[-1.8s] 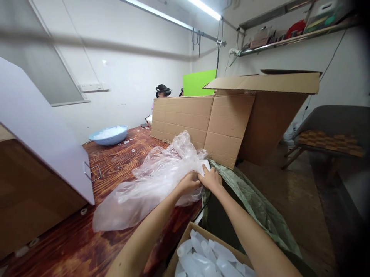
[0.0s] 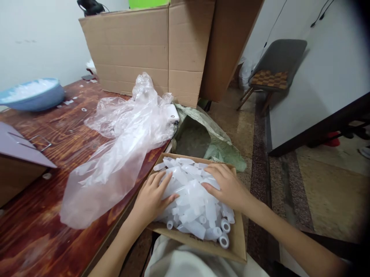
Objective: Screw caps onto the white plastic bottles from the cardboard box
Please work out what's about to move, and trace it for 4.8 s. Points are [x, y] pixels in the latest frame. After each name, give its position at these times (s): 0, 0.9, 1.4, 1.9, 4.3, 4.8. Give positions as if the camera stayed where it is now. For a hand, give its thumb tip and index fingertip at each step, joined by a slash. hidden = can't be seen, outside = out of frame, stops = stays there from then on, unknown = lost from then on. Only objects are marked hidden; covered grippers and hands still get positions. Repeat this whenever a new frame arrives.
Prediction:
cardboard box of white bottles: [194, 204] [197, 219] [203, 235] [207, 232] [193, 228] [197, 233]
left hand: [175, 194]/[172, 174] [171, 200]/[159, 177] [172, 225]/[166, 202] [178, 225]/[172, 203] unknown
right hand: [204, 183]/[203, 173] [193, 202]/[195, 178] [195, 240]/[198, 214] [215, 215]/[205, 200] [209, 199]/[205, 195] [209, 198]/[205, 195]

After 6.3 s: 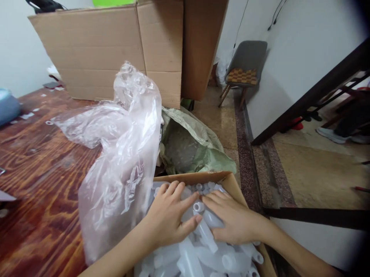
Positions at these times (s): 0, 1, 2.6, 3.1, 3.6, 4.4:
white plastic bottle: hidden hidden hidden [194, 185] [211, 210] [227, 201]
left hand: [200, 218]/[198, 198] [193, 229]/[197, 212] [181, 214]/[182, 215] [176, 207]/[178, 210] [168, 190]/[174, 193] [173, 189]/[177, 184]
right hand: [211, 231]/[197, 201] [190, 195]/[189, 188] [187, 201]/[187, 194] [193, 185]/[186, 185] [200, 214]/[196, 207] [219, 196]/[215, 190]

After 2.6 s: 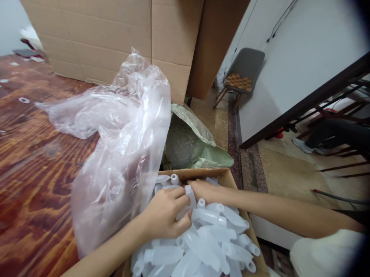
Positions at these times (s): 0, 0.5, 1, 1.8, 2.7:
white plastic bottle: hidden hidden [186, 191] [187, 185] [175, 177]
white plastic bottle: hidden [199, 184] [219, 209] [233, 201] [242, 205]
left hand: [188, 212]/[188, 213] [185, 206]/[186, 209] [178, 188]/[182, 191] [182, 187]/[184, 183] [181, 183]/[177, 172]
right hand: [187, 199]/[187, 192] [197, 183]/[190, 183] [209, 213]/[204, 206] [227, 196]/[221, 190] [227, 198]/[223, 188]

